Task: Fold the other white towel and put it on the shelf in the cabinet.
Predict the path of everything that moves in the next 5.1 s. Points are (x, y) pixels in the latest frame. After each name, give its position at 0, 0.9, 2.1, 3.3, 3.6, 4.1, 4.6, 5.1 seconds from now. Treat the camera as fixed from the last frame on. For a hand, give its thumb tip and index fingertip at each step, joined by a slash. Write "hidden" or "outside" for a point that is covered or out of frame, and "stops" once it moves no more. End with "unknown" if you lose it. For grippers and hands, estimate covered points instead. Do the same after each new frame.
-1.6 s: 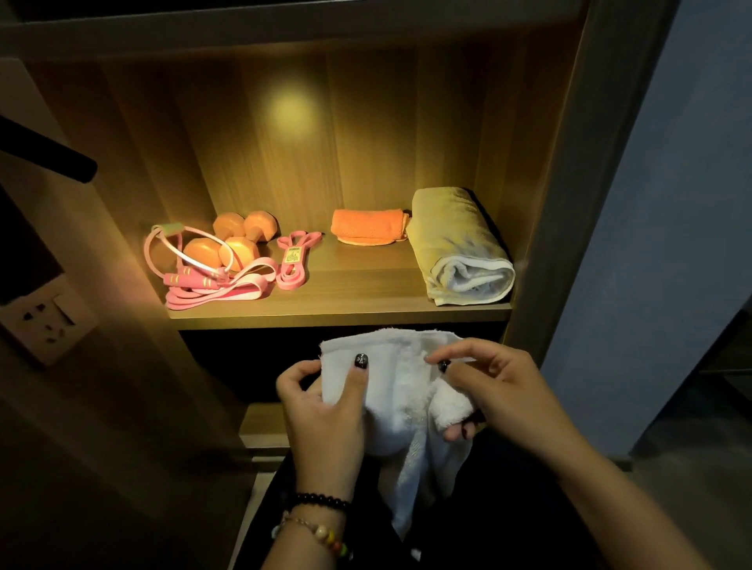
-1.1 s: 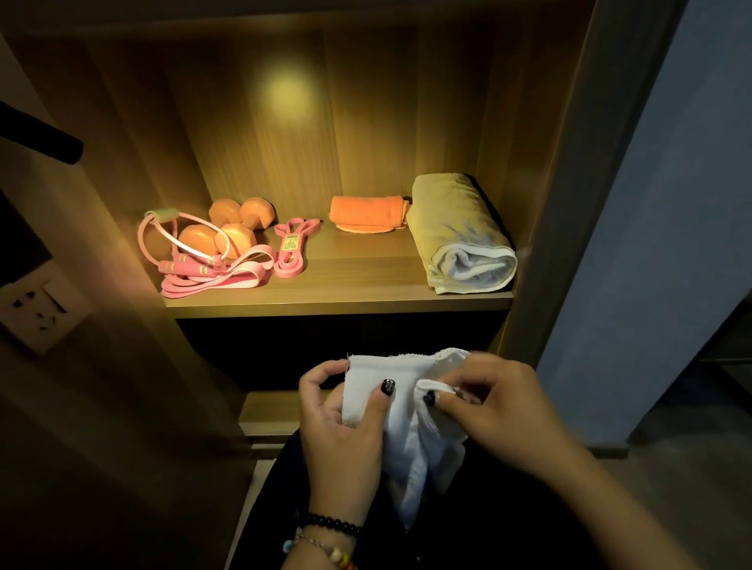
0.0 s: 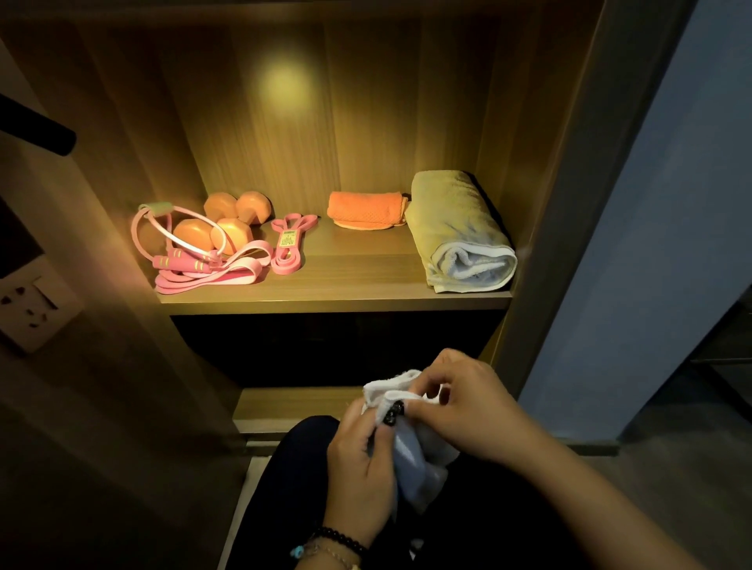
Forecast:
white towel: (411, 441) (359, 383) (375, 310) (418, 283) (540, 272) (682, 193) (286, 463) (290, 541)
left hand: (391, 415)/(409, 400) (286, 282)/(304, 276) (246, 221)/(251, 227) (285, 164)/(278, 147) (388, 86)/(353, 59) outside (15, 503)/(81, 425) (97, 568)/(123, 548)
right hand: (399, 399)/(406, 407) (421, 438)/(417, 397) (470, 188)/(482, 176) (539, 131)/(563, 116) outside outside (221, 246)/(224, 241) (177, 409)/(172, 380)

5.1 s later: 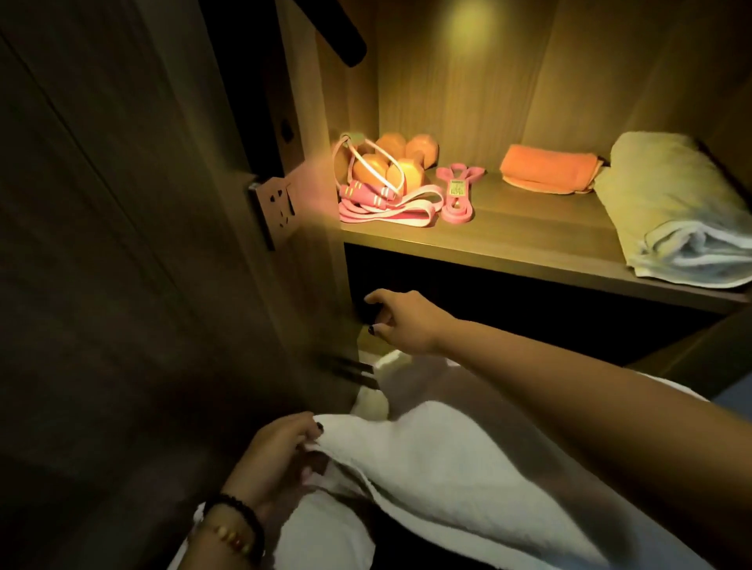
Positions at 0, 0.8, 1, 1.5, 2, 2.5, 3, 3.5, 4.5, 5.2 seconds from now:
white towel: (482, 476) (612, 457) (604, 461) (649, 459) (619, 437) (611, 429) (576, 421) (585, 424) (639, 434) (614, 441)
left hand: (320, 436)/(336, 428) outside/(703, 493) outside/(704, 493) (674, 489)/(643, 483) (668, 435)/(591, 448) (652, 434)/(602, 470) (648, 443)/(655, 437) (673, 455)/(666, 413) outside outside
right hand: (374, 326)/(366, 299) outside/(737, 504) outside/(745, 504) (723, 567)/(714, 487) outside (671, 452)/(704, 411) (742, 430)/outside (738, 448)/(727, 436) outside outside

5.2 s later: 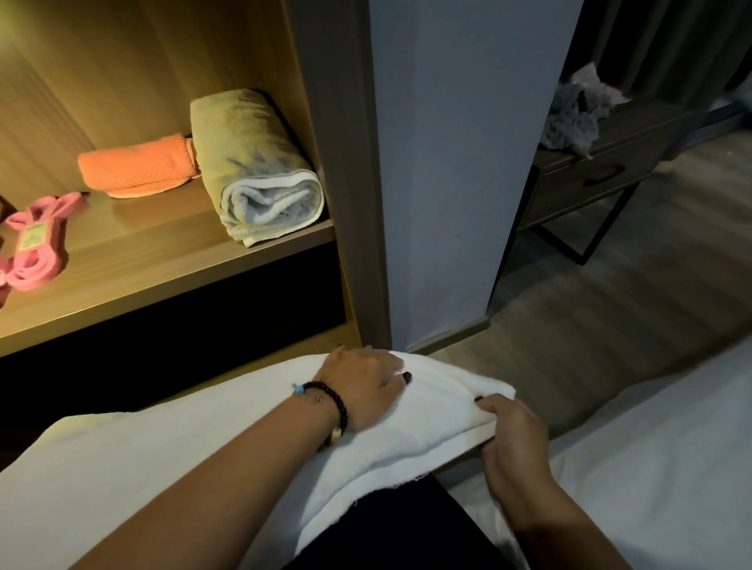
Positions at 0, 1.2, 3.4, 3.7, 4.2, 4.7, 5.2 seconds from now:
white towel: (259, 435) (248, 431) (148, 518) (129, 528) (192, 430) (156, 431) (176, 452)
left hand: (410, 366)/(404, 368) (361, 356)/(352, 345) (71, 526)/(100, 527) (6, 552)/(68, 522) outside/(21, 394) (38, 454)/(60, 423) (52, 475)/(99, 449)
right hand: (478, 405)/(473, 389) (397, 387)/(392, 382) (121, 511)/(75, 476) (150, 432)/(104, 396) (300, 221)/(279, 206) (32, 499)/(3, 450) (79, 479)/(11, 480)

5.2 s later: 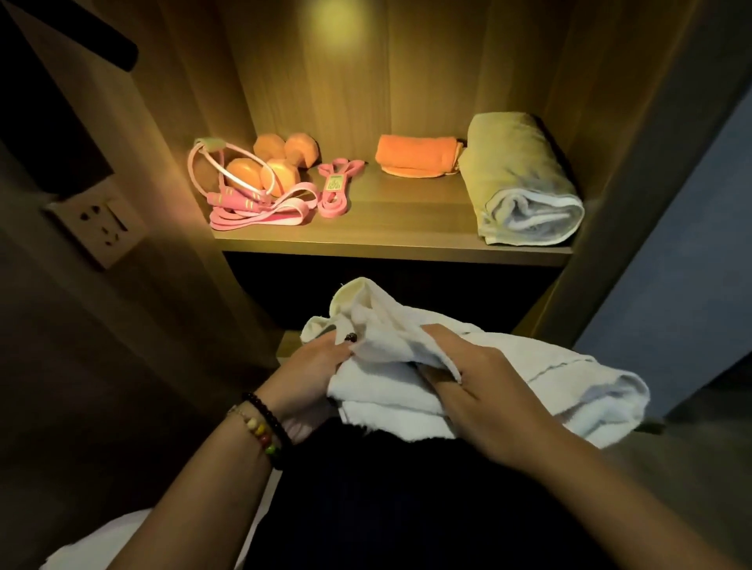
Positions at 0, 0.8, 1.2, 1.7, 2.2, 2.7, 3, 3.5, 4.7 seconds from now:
white towel: (464, 370) (432, 399) (427, 402) (425, 396) (436, 397) (456, 405) (431, 402) (428, 391) (430, 421)
left hand: (373, 342)/(394, 342) (362, 364)/(345, 319) (339, 380)/(349, 349) (536, 468)/(544, 398) (543, 484)/(568, 430) (457, 366)/(431, 337) (439, 337)/(405, 309) (514, 301)/(503, 286) (513, 319)/(484, 326)
right hand: (416, 353)/(391, 331) (543, 401)/(526, 351) (564, 404)/(542, 351) (575, 417)/(559, 391) (605, 388)/(597, 390) (526, 307)/(527, 308) (484, 341)/(490, 322) (502, 357)/(512, 331) (551, 458)/(577, 447)

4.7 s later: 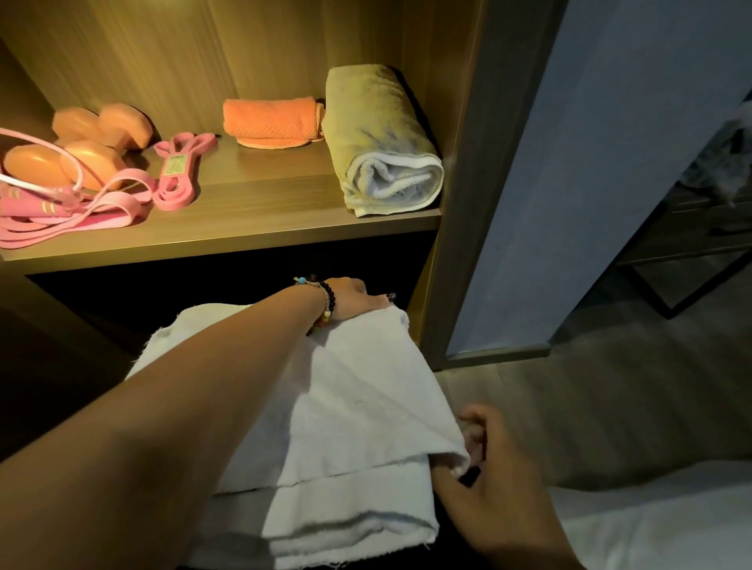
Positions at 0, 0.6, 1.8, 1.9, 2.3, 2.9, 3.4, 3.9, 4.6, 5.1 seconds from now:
white towel: (311, 429) (297, 428) (272, 446) (269, 447) (301, 423) (314, 409) (310, 415) (306, 420) (305, 417) (313, 358)
left hand: (391, 294)/(369, 305) (381, 292)/(361, 298) (121, 500)/(153, 469) (121, 502)/(154, 480) (195, 362)/(192, 369) (197, 293)/(189, 313) (208, 318)/(205, 324) (244, 334)/(229, 363) (214, 394)/(227, 405) (239, 341)/(239, 290)
right hand: (427, 442)/(448, 425) (435, 488)/(452, 499) (379, 511)/(364, 468) (356, 518)/(352, 498) (259, 367)/(260, 332) (265, 378)/(274, 325) (255, 391)/(267, 334) (329, 347)/(358, 302) (365, 358)/(392, 353) (298, 292)/(304, 249)

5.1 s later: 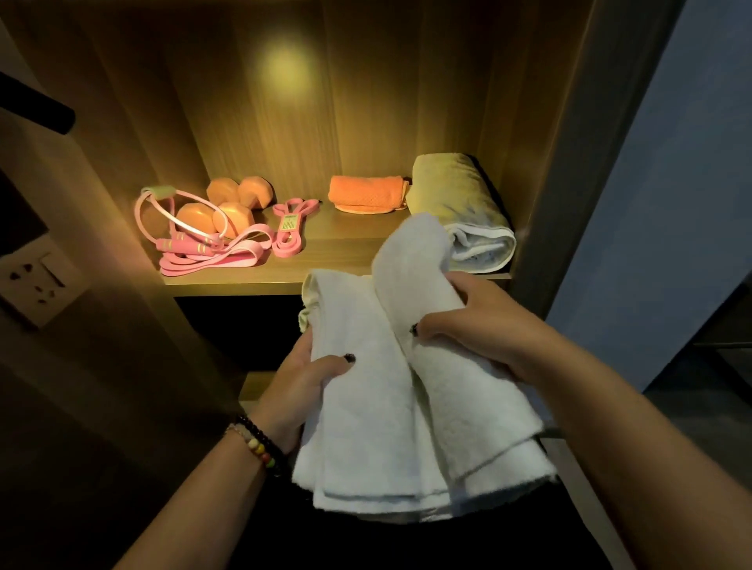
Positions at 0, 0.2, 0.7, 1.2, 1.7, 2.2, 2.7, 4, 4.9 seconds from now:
white towel: (411, 382) (414, 386) (403, 403) (373, 400) (411, 418) (427, 425) (446, 424) (450, 317) (453, 179)
left hand: (354, 360)/(351, 322) (367, 352)/(386, 336) (370, 410)/(390, 375) (323, 403)/(337, 369) (369, 382)/(383, 394) (386, 381)/(409, 388) (413, 419)/(422, 406) (404, 254)/(392, 254) (438, 146)/(432, 156)
right hand: (411, 325)/(416, 294) (387, 337)/(384, 294) (423, 375)/(401, 344) (438, 390)/(428, 372) (499, 409)/(484, 400) (515, 411)/(500, 398) (541, 461)/(529, 450) (484, 323)/(459, 321) (448, 173)/(459, 150)

